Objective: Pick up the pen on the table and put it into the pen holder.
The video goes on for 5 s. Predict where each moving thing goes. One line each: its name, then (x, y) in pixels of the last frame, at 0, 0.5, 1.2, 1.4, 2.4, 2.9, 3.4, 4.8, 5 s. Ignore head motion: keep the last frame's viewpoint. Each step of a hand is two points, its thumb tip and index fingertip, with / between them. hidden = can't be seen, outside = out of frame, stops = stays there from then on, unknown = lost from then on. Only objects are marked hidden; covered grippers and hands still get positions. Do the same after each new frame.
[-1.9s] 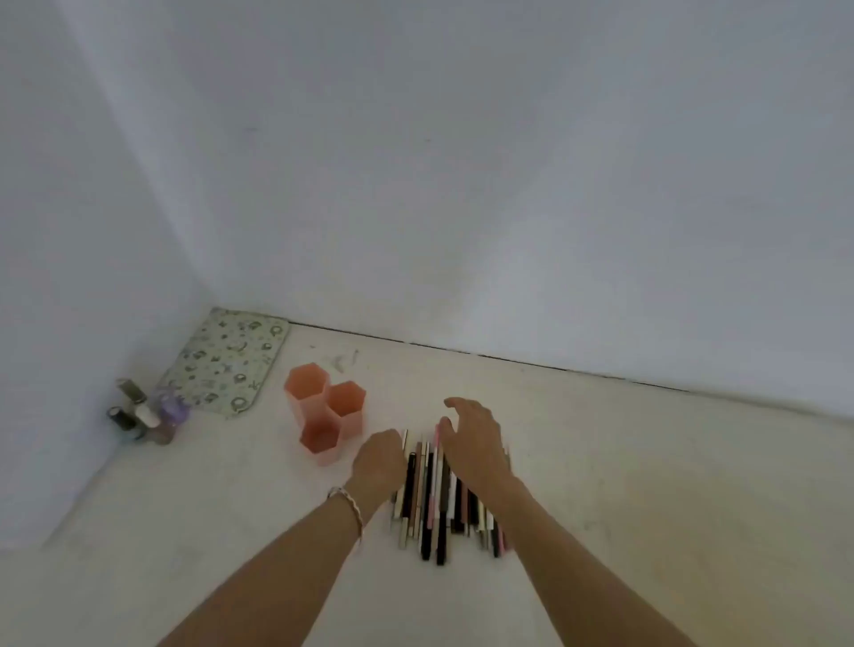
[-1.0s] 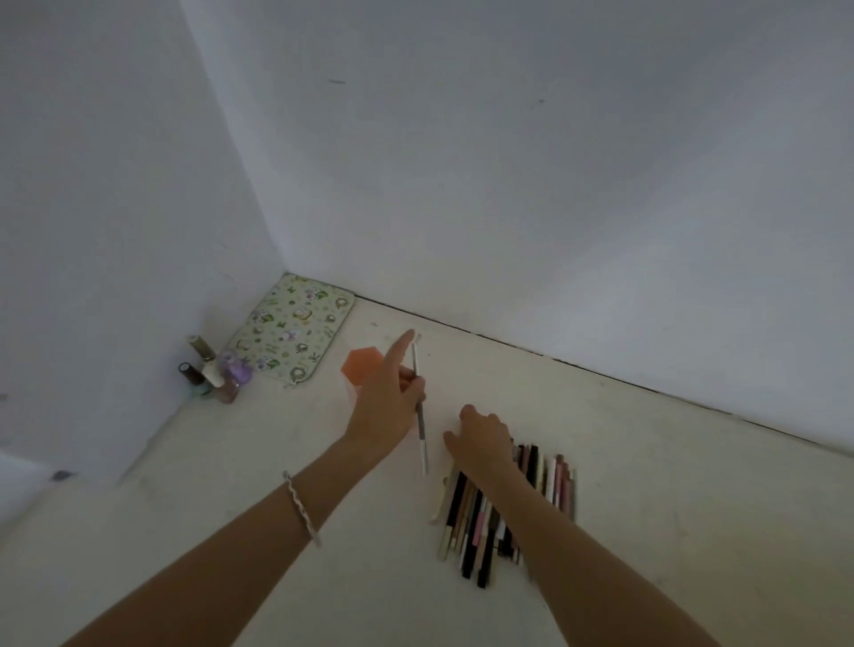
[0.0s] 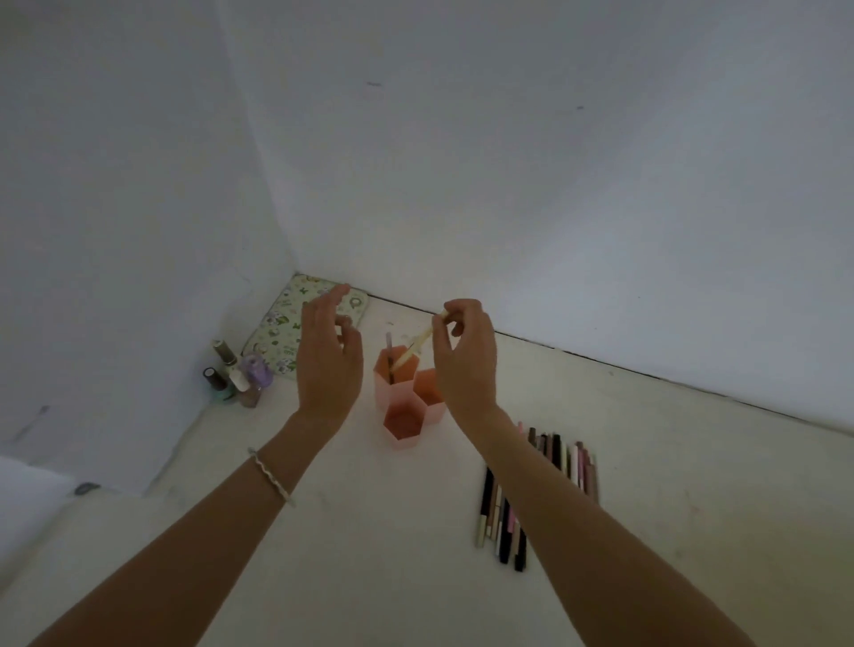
cream pen with clear cap: (418, 343) (402, 360) (402, 360) (402, 360) (402, 360) hidden hidden hidden hidden
black pen with gold end: (484, 504) (487, 498) (474, 418) (468, 396) (410, 369) stops
rose-gold pen: (494, 510) (494, 510) (494, 510) (491, 485) (457, 329) (385, 362) (385, 362) (385, 362) hidden
cream and gold pen: hidden hidden hidden hidden (500, 496) (500, 496) (499, 499) (385, 313) (374, 327)
left hand: (341, 325)/(344, 288) (489, 434)/(494, 426) (489, 390)/(482, 383) (477, 362)/(473, 352) (362, 325)/(356, 300) (469, 366)/(479, 355) (488, 454)/(487, 450) (364, 287)/(347, 252) (374, 325)/(368, 295)
right hand: (439, 319)/(441, 311) (540, 344)/(530, 326) (513, 413)/(514, 416) (489, 426)/(501, 439) (478, 316)/(485, 302) (503, 347)/(497, 328) (581, 397)/(569, 380) (538, 322)/(547, 307) (533, 309)/(536, 293)

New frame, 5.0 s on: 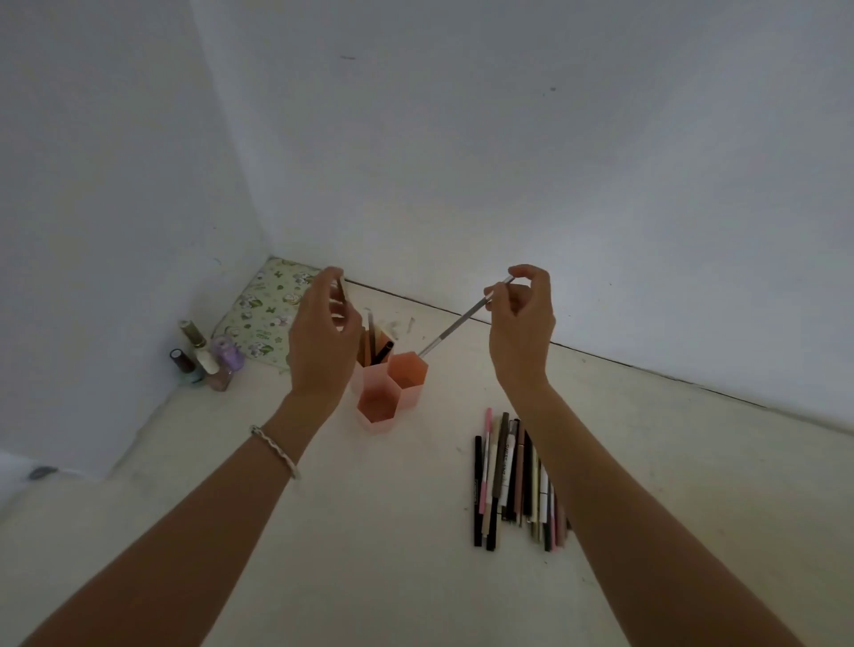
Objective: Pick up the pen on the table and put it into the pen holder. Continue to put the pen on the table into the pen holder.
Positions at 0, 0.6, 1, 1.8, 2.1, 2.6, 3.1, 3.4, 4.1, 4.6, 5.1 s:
cream and gold pen: (347, 307) (351, 332) (353, 347) (353, 347) (353, 347) (353, 347) (353, 347) (353, 347) (353, 347) (353, 347) hidden
slim grey pen with silver ends: (464, 317) (388, 350) (388, 350) hidden hidden hidden hidden hidden hidden hidden hidden
black pen: (478, 491) (478, 491) (482, 497) (449, 384) (374, 306) (366, 345) stops
pink and white pen: (484, 460) (484, 460) (484, 460) (473, 467) (485, 385) (429, 313) (396, 331) (380, 340) stops
white pen with markings: hidden hidden hidden (480, 479) (480, 479) (480, 479) (480, 479) (481, 485) (460, 396) (432, 387) (436, 392)
beige pen with tan cap: hidden hidden hidden hidden hidden (485, 466) (485, 466) (485, 466) (485, 466) (479, 486) (466, 445)
left hand: (347, 306)/(341, 276) (347, 294)/(351, 260) (480, 440)/(471, 437) (441, 348)/(438, 326) (350, 278)/(340, 258) (329, 331)/(340, 316) (415, 352)/(431, 341) (470, 452)/(472, 444) (461, 382)/(455, 378) (435, 361)/(430, 356) (439, 359)/(434, 335)
right hand: (506, 291)/(509, 276) (408, 331)/(404, 316) (533, 354)/(521, 336) (471, 400)/(477, 415) (499, 328)/(499, 331) (472, 276)/(476, 268) (456, 332)/(452, 306) (538, 356)/(524, 338) (499, 400)/(492, 393) (474, 423)/(474, 410) (478, 403)/(481, 390)

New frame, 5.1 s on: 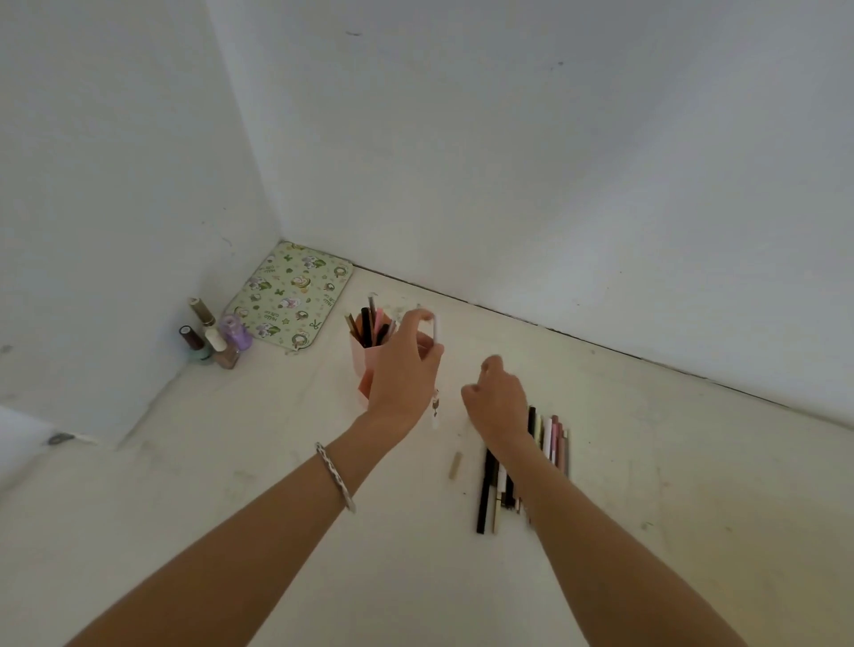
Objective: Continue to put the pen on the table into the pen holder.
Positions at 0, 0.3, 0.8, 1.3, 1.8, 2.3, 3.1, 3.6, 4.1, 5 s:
white pen with markings: (435, 374) (361, 281) (366, 330) hidden hidden hidden hidden hidden hidden hidden
beige pen with tan cap: (466, 430) (480, 330) (435, 297) (379, 329) (379, 329) (379, 329) hidden hidden hidden hidden
black pen: (484, 487) (484, 487) (484, 487) (484, 487) (488, 484) (477, 396) (385, 281) (366, 322) stops
white pen with black lettering: (504, 457) (504, 457) (504, 457) (504, 457) (504, 457) (504, 457) (509, 354) (441, 287) hidden hidden
olive-brown pen: hidden (492, 442) (492, 442) (492, 442) (492, 442) (492, 442) (492, 442) (492, 442) (492, 442) (470, 389)
left hand: (439, 342)/(435, 317) (347, 255)/(328, 218) (346, 317)/(346, 301) (351, 314)/(355, 287) (488, 445)/(475, 431) (481, 384)/(474, 377) (375, 260)/(352, 221) (345, 305)/(343, 290) (361, 296)/(368, 269) (476, 383)/(466, 356)
right hand: (479, 388)/(483, 376) (499, 305)/(519, 282) (460, 272)/(476, 255) (417, 324)/(415, 307) (560, 355)/(550, 341) (530, 384)/(528, 383) (518, 328)/(520, 325) (467, 266)/(471, 257) (418, 326)/(408, 306) (492, 433)/(496, 378)

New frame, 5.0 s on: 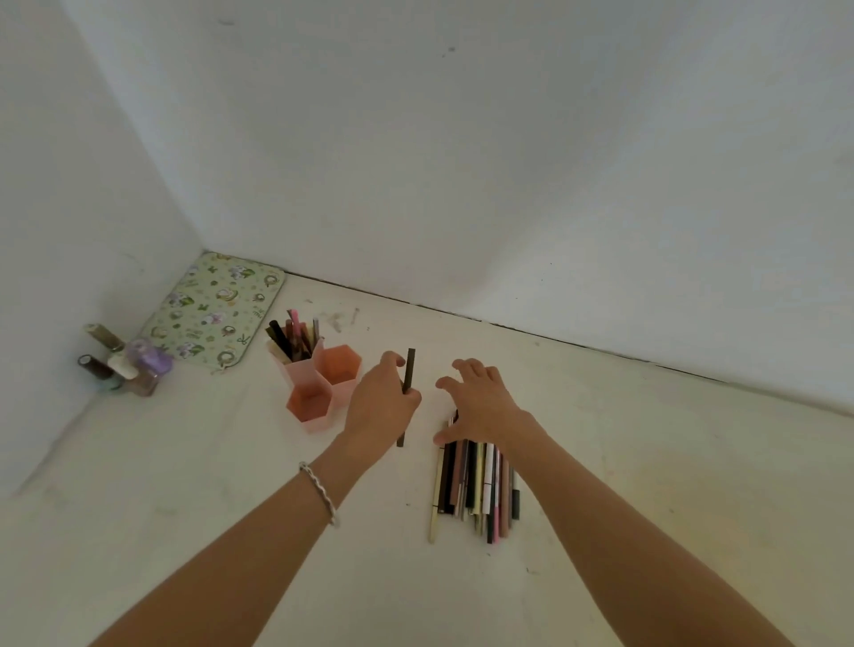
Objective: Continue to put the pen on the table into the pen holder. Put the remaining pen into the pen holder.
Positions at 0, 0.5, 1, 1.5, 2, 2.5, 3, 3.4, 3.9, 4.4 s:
olive-brown pen: (406, 396) (392, 409) (365, 361) (280, 337) hidden hidden hidden hidden hidden hidden
slim cream pen: (436, 488) (418, 457) (413, 426) (377, 312) (295, 348) (295, 348) (295, 348) (295, 348) (295, 348) hidden
dark brown pen with silver cap: (444, 476) (444, 476) (444, 476) (444, 476) (443, 474) (442, 471) (426, 457) (407, 406) (381, 383) (266, 309)
black pen: hidden (448, 467) (448, 467) (448, 467) (448, 467) (448, 467) (448, 467) (448, 467) (430, 453) (384, 308)
left hand: (412, 389)/(402, 361) (395, 400)/(387, 370) (372, 358)/(360, 301) (279, 325)/(282, 314) (228, 306)/(240, 284) (438, 432)/(439, 415) (437, 433)/(426, 410) (411, 393)/(402, 356) (386, 372)/(375, 318) (270, 311)/(263, 274)
right hand: (434, 438)/(438, 380) (420, 414)/(433, 366) (418, 382)/(415, 362) (406, 274)/(413, 254) (305, 327)/(297, 312) (484, 341)/(469, 311) (486, 365)/(470, 356) (460, 413)/(467, 414) (426, 399)/(434, 411) (425, 275)/(436, 267)

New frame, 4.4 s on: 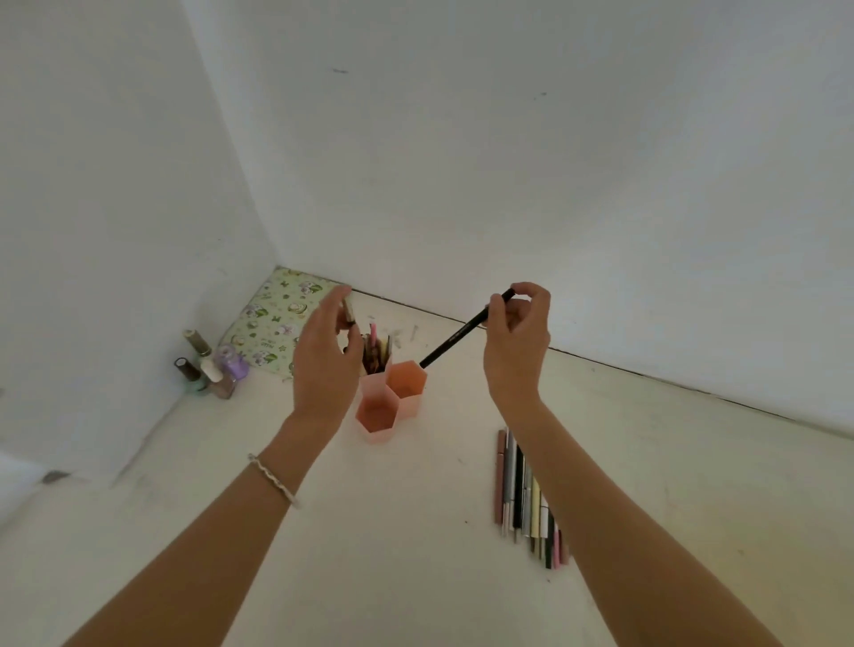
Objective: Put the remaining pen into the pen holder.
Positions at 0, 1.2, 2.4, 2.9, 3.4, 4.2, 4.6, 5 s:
black pen: (467, 328) (367, 359) hidden hidden hidden hidden hidden hidden
dusty rose pen: (499, 476) (487, 469) (365, 316) hidden hidden hidden hidden hidden
slim grey pen with silver ends: (507, 483) (507, 483) (486, 348) (405, 331) hidden hidden hidden hidden
slim grey pen with pale pink end: hidden (502, 487) (502, 487) (502, 487) (502, 487) (507, 488) (480, 435) (473, 416)
left hand: (352, 326)/(349, 292) (487, 442)/(479, 435) (365, 318)/(353, 276) (329, 324)/(332, 299) (356, 340)/(366, 316) (499, 452)/(493, 427) (477, 412)/(475, 362) (473, 394)/(477, 342)
right hand: (501, 298)/(511, 291) (543, 381)/(528, 360) (519, 291)/(518, 286) (453, 287)/(456, 281) (436, 357)/(406, 325) (561, 390)/(536, 382) (522, 438)/(530, 449) (503, 435)/(514, 452)

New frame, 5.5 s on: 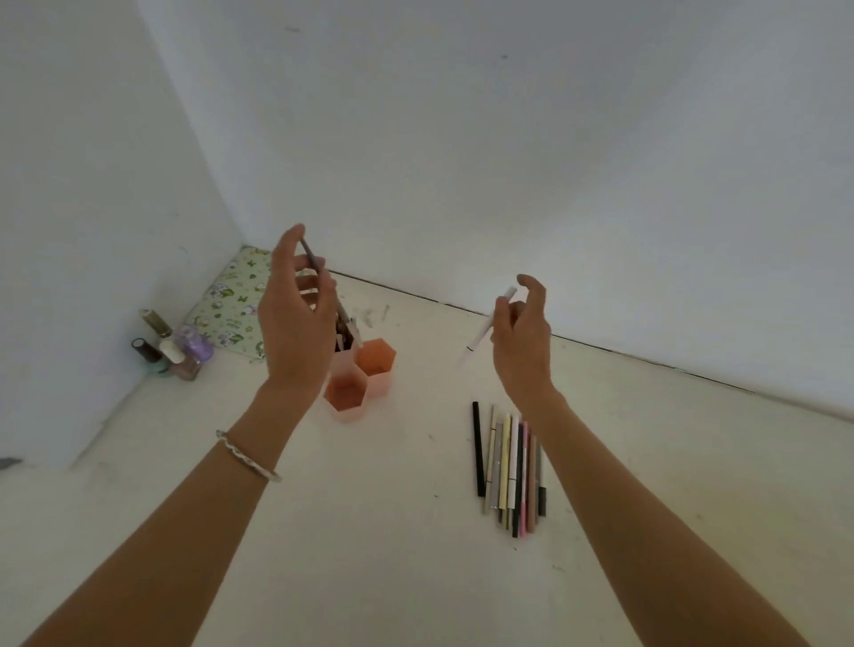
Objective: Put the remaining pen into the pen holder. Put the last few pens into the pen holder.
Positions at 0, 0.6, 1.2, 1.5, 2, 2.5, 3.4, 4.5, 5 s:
white pen with dark band: (486, 328) (419, 308) hidden hidden hidden hidden hidden hidden hidden
black pen: (478, 448) (478, 448) (478, 448) (478, 448) (469, 426) (446, 343) hidden hidden hidden
slim beige pen with dark bands: (490, 460) (490, 460) (490, 460) (490, 460) (490, 460) (488, 458) (407, 293) hidden hidden
silver pen: (496, 466) (496, 466) (496, 466) (496, 466) (496, 466) (496, 466) (496, 466) (448, 459) (447, 360)
pale yellow pen: (504, 462) (504, 462) (504, 462) (504, 462) (504, 462) (504, 462) (504, 462) (504, 462) (480, 458)
left hand: (322, 268)/(301, 227) (293, 292)/(300, 286) (253, 292)/(267, 273) (420, 340)/(426, 332) (471, 421)/(463, 419) (448, 335)/(442, 324) (327, 290)/(335, 303) (455, 412)/(447, 402) (447, 342)/(444, 315)
right hand: (507, 298)/(509, 288) (446, 287)/(450, 274) (352, 335)/(345, 326) (471, 321)/(465, 285) (516, 365)/(508, 357) (485, 401)/(495, 419) (458, 262)/(463, 254) (520, 348)/(508, 321) (498, 394)/(494, 382)

